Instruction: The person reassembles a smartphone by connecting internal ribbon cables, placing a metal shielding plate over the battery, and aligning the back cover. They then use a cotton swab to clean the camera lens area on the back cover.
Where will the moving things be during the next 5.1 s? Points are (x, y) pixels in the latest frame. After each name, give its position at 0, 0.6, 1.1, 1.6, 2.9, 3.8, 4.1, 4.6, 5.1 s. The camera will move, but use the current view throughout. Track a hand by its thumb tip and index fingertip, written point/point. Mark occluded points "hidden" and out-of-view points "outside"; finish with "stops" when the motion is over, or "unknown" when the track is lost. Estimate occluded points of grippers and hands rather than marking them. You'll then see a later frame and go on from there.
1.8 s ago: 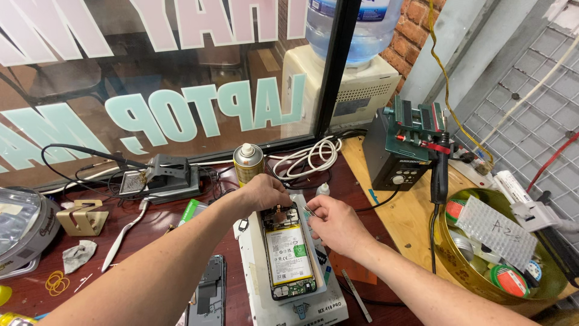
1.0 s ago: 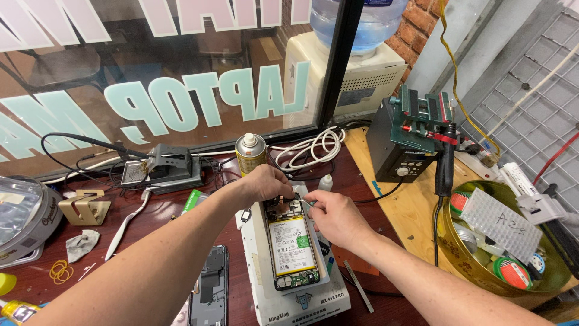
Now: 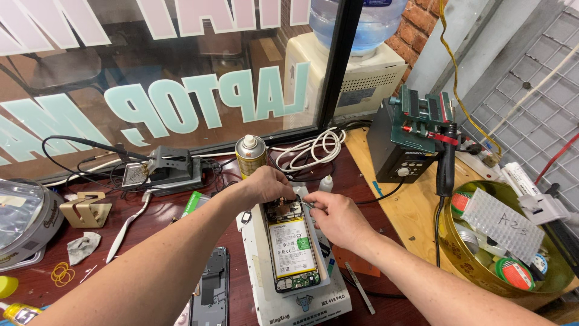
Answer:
metal tweezers: (308, 205) (309, 204) (309, 201) (312, 200) (310, 203) (324, 208) (327, 207) (324, 200) (311, 196)
right hand: (313, 211)/(305, 202) (312, 210)/(303, 203) (313, 209)/(303, 200) (315, 207)/(308, 197) (313, 207)/(306, 198) (304, 203)/(306, 205) stops

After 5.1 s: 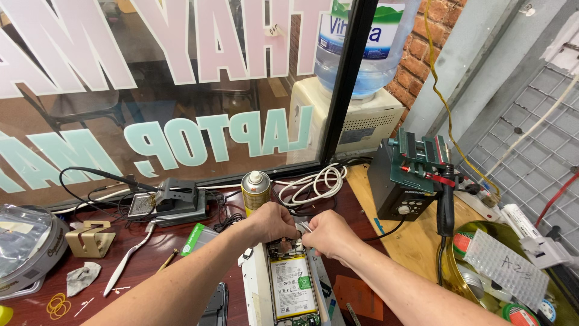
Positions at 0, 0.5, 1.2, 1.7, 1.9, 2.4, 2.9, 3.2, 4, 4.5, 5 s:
metal tweezers: (312, 232) (311, 232) (331, 255) (329, 249) (328, 247) (328, 246) (328, 245) (320, 240) (326, 242) stops
right hand: (304, 242)/(307, 244) (304, 243)/(311, 247) (310, 251)/(310, 251) (309, 251)/(311, 251) (309, 252)/(314, 251) (310, 254)/(310, 253) (309, 253)/(310, 253) (310, 253)/(312, 253) (308, 243)/(313, 246) stops

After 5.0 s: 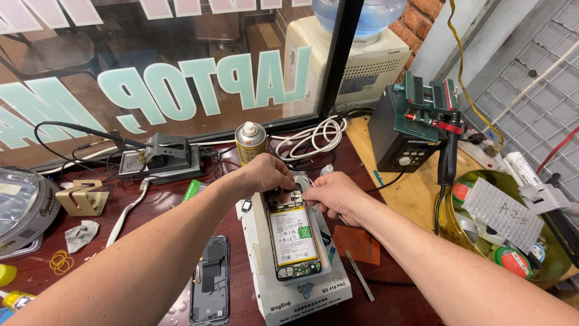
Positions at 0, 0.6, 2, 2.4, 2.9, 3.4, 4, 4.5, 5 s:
metal tweezers: (324, 197) (322, 199) (311, 195) (305, 187) (307, 191) (316, 206) (288, 182) (289, 176) (292, 175)
left hand: (291, 187)/(290, 186) (290, 190)/(288, 188) (274, 242)/(278, 197) (273, 244)/(282, 204) (273, 248)/(286, 208) (286, 249)/(273, 194) (252, 214)/(250, 189) (257, 214)/(273, 189) (257, 218)/(272, 194)
right hand: (306, 198)/(309, 200) (304, 200)/(310, 203) (302, 210)/(306, 210) (291, 201)/(301, 202) (284, 201)/(299, 206) (295, 201)/(299, 203) (278, 193)/(275, 176) (284, 189)/(286, 186) (286, 187)/(286, 184)

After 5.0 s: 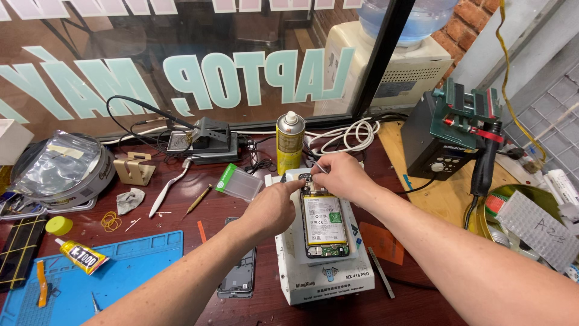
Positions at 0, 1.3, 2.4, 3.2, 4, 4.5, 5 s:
metal tweezers: (322, 168) (351, 165) (355, 181) (350, 193) (356, 220) (299, 174) (156, 258)
left hand: (285, 204)/(301, 184) (295, 198)/(307, 179) (302, 195)/(315, 184) (322, 203)/(315, 182) (320, 205)/(314, 176) (283, 176)/(288, 167) (177, 257)/(173, 258)
right hand: (315, 179)/(315, 176) (323, 179)/(325, 178) (330, 179)/(332, 176) (342, 204)/(344, 202) (338, 238)/(345, 224) (300, 158)/(297, 158) (300, 185)/(299, 175)

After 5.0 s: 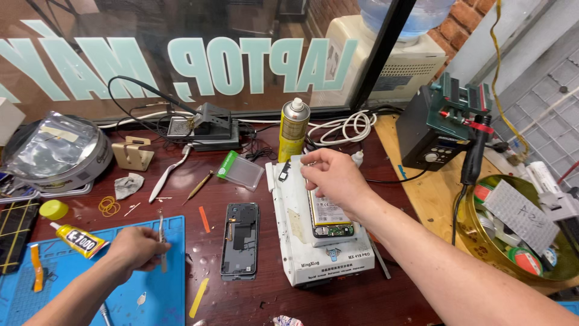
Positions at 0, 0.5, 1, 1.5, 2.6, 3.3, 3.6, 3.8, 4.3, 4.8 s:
metal tweezers: (162, 240) (171, 256) (177, 249) stops
black phone mid-frame with shielding plate: (240, 238) (240, 238) (242, 230) (231, 222) (376, 192) (368, 180) (352, 160) (353, 163) (385, 161) (400, 162)
left hand: (174, 245)/(169, 246) (194, 237)/(180, 236) (231, 244)/(230, 249) (208, 238)/(205, 235) (294, 202)/(289, 206) (296, 196)/(288, 195) (317, 165)/(290, 148) (321, 179)/(296, 158) (295, 178)/(299, 186) (296, 180)/(298, 187)
right hand: (302, 171)/(300, 162) (332, 188)/(330, 185) (351, 201)/(348, 200) (348, 192)/(343, 191) (328, 197)/(327, 178) (328, 179)/(324, 172) (323, 153)/(320, 146) (310, 157)/(305, 149) (320, 179)/(312, 170) (316, 183)/(309, 176)

